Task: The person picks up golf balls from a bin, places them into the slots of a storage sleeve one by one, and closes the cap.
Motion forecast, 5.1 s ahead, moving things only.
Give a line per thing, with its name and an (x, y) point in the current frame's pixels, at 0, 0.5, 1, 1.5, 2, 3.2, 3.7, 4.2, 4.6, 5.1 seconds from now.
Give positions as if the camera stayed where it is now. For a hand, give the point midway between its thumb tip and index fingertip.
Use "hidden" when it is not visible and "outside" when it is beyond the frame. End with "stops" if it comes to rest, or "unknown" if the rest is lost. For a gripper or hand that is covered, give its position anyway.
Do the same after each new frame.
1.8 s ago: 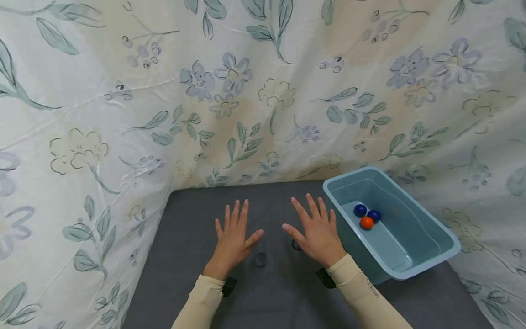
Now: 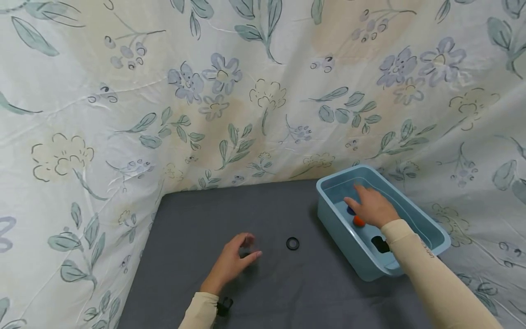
orange golf ball: (359, 221) (359, 221) (358, 217) (357, 212) (356, 208) (317, 198) (288, 211) (271, 223) (265, 234) (259, 253)
right hand: (352, 193) (353, 209) (363, 221) (362, 221) (359, 212) (318, 200) (289, 212) (272, 225) (266, 235) (267, 231)

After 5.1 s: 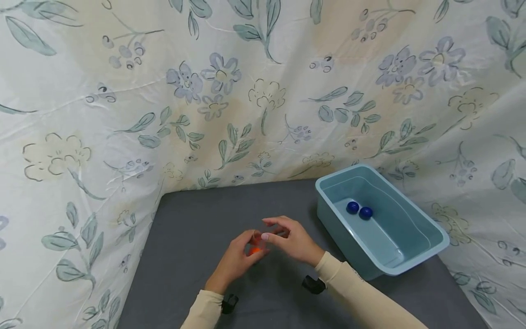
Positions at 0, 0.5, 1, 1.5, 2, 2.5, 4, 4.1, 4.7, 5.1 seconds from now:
blue golf ball: (353, 207) (353, 207) (353, 207) (353, 207) (352, 206) (351, 205) (350, 199) (349, 199) (351, 191) (350, 186)
right hand: (265, 230) (301, 196) (340, 176) (344, 183) (350, 201) (357, 207) (354, 201) (354, 200) (353, 193) (353, 187)

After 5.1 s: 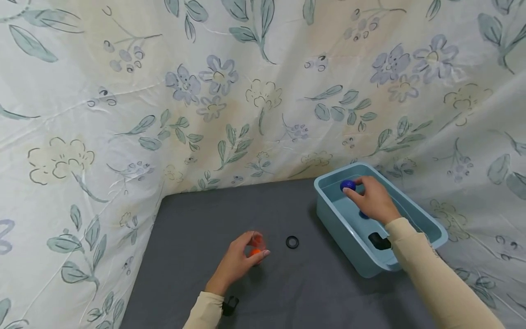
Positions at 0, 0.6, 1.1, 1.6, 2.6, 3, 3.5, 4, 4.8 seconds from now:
blue golf ball: (348, 186) (317, 194) (290, 209) (272, 224) (263, 247) stops
right hand: (351, 187) (320, 194) (292, 210) (274, 226) (295, 200) (327, 179) (342, 189) (349, 199) (363, 208)

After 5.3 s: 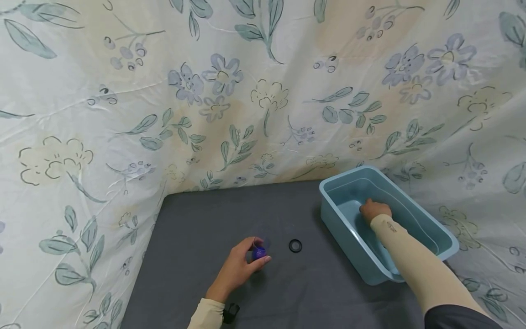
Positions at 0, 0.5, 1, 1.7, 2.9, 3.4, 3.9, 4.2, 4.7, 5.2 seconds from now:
blue golf ball: hidden (359, 212) (358, 205) (338, 201) (272, 243) (268, 249) (265, 252) (265, 256) stops
clear plastic storage sleeve: (259, 251) (258, 254) (259, 255) (260, 254) (265, 258) (266, 257) (264, 259) (265, 262) (264, 264) (265, 268)
right hand: (372, 215) (363, 215) (359, 207) (340, 204) (273, 245) (279, 236) (293, 236) (295, 239) stops

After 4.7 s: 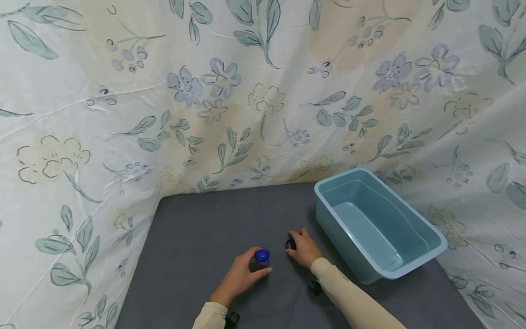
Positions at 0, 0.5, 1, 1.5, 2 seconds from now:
black round cap: (291, 245) (292, 243) (285, 244) (265, 256) (261, 256)
left hand: (270, 261) (268, 254) (264, 246) (264, 248) (264, 250)
right hand: (289, 242) (289, 241) (279, 242) (264, 255) (263, 257)

